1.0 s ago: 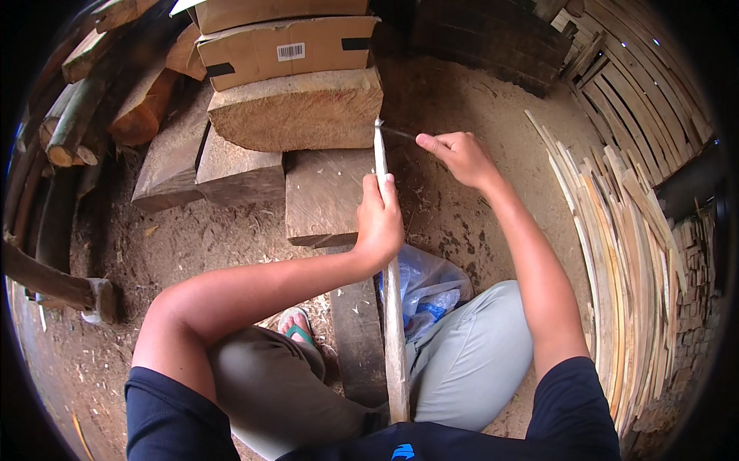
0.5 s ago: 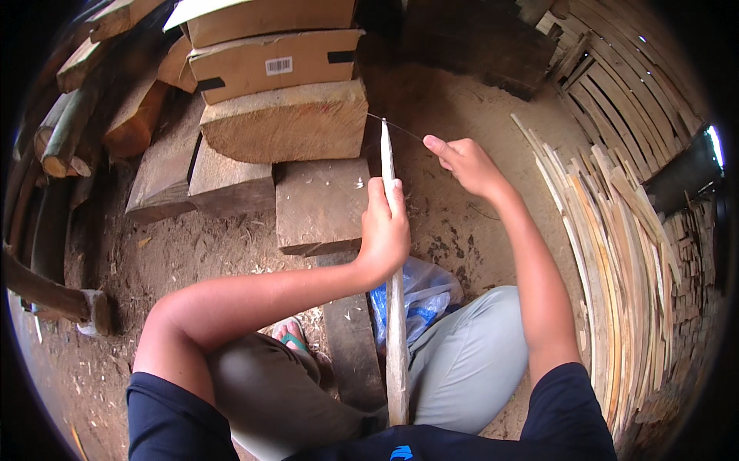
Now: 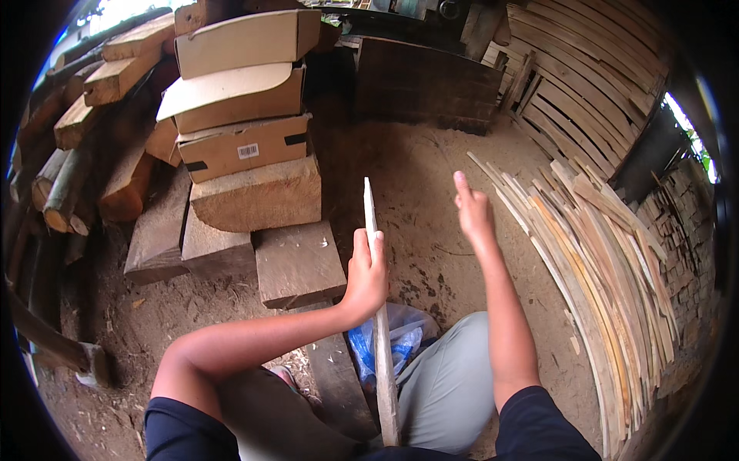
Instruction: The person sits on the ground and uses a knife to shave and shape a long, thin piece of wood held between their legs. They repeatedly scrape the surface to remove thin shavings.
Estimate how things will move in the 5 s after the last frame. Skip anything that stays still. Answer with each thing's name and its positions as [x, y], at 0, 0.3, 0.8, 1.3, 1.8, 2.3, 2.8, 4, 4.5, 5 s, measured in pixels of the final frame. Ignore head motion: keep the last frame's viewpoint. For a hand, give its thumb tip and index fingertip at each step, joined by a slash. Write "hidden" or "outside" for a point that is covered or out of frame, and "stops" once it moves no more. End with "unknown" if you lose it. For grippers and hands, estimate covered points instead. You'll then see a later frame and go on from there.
long pointed wooden stick: [381, 313] [366, 310] [353, 295] [358, 286] [348, 295] [335, 305] [331, 308] [324, 306] [323, 307] [340, 300]
steel-bladed knife: [458, 175] [406, 172] [358, 164] [370, 165] [357, 169] [338, 173] [331, 196] [323, 221] [321, 221] [338, 172]
left hand: [380, 232]/[377, 247] [358, 224]/[364, 245] [335, 216]/[357, 251] [343, 215]/[362, 250] [332, 223]/[349, 249] [316, 228]/[333, 247] [311, 229]/[328, 250] [303, 225]/[319, 258] [298, 228]/[317, 257] [316, 222]/[334, 257]
right hand: [458, 177]/[463, 214] [404, 174]/[404, 201] [349, 172]/[328, 173] [354, 173]/[338, 170] [339, 180]/[330, 178] [337, 182]/[344, 205] [339, 196]/[360, 217] [330, 225]/[357, 237] [329, 222]/[360, 235] [343, 178]/[359, 200]

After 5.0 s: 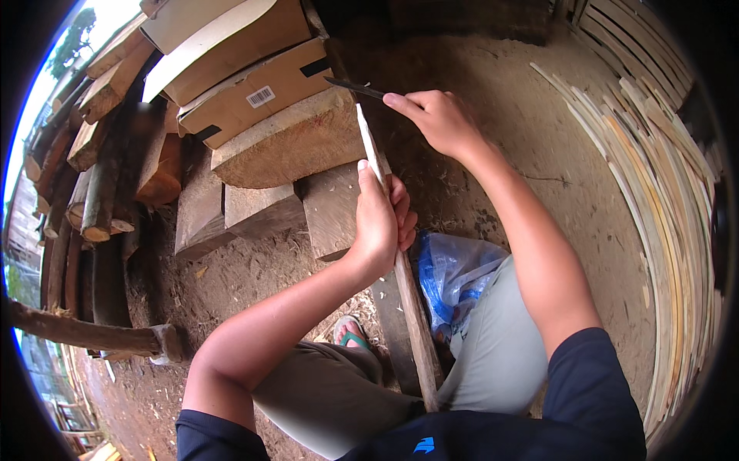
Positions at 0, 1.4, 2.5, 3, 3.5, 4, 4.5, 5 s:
long pointed wooden stick: [400, 256] [390, 268] [385, 269] [386, 271] [379, 273] [358, 276] [306, 270] [292, 262]
steel-bladed knife: [378, 95] [372, 159] [365, 142] [381, 141] [390, 122] [439, 145] [405, 186] [388, 220]
left hand: [359, 162]/[388, 202] [375, 174]/[377, 191] [373, 179]/[372, 194] [376, 181]/[376, 195] [358, 174]/[373, 199] [321, 180]/[339, 204] [224, 165]/[250, 188] [202, 169]/[228, 189]
right hand: [385, 101]/[412, 124] [380, 162]/[432, 169] [377, 146]/[406, 165] [386, 126]/[404, 153] [400, 123]/[420, 141] [435, 153]/[451, 158] [424, 191]/[415, 182] [410, 223]/[393, 213]

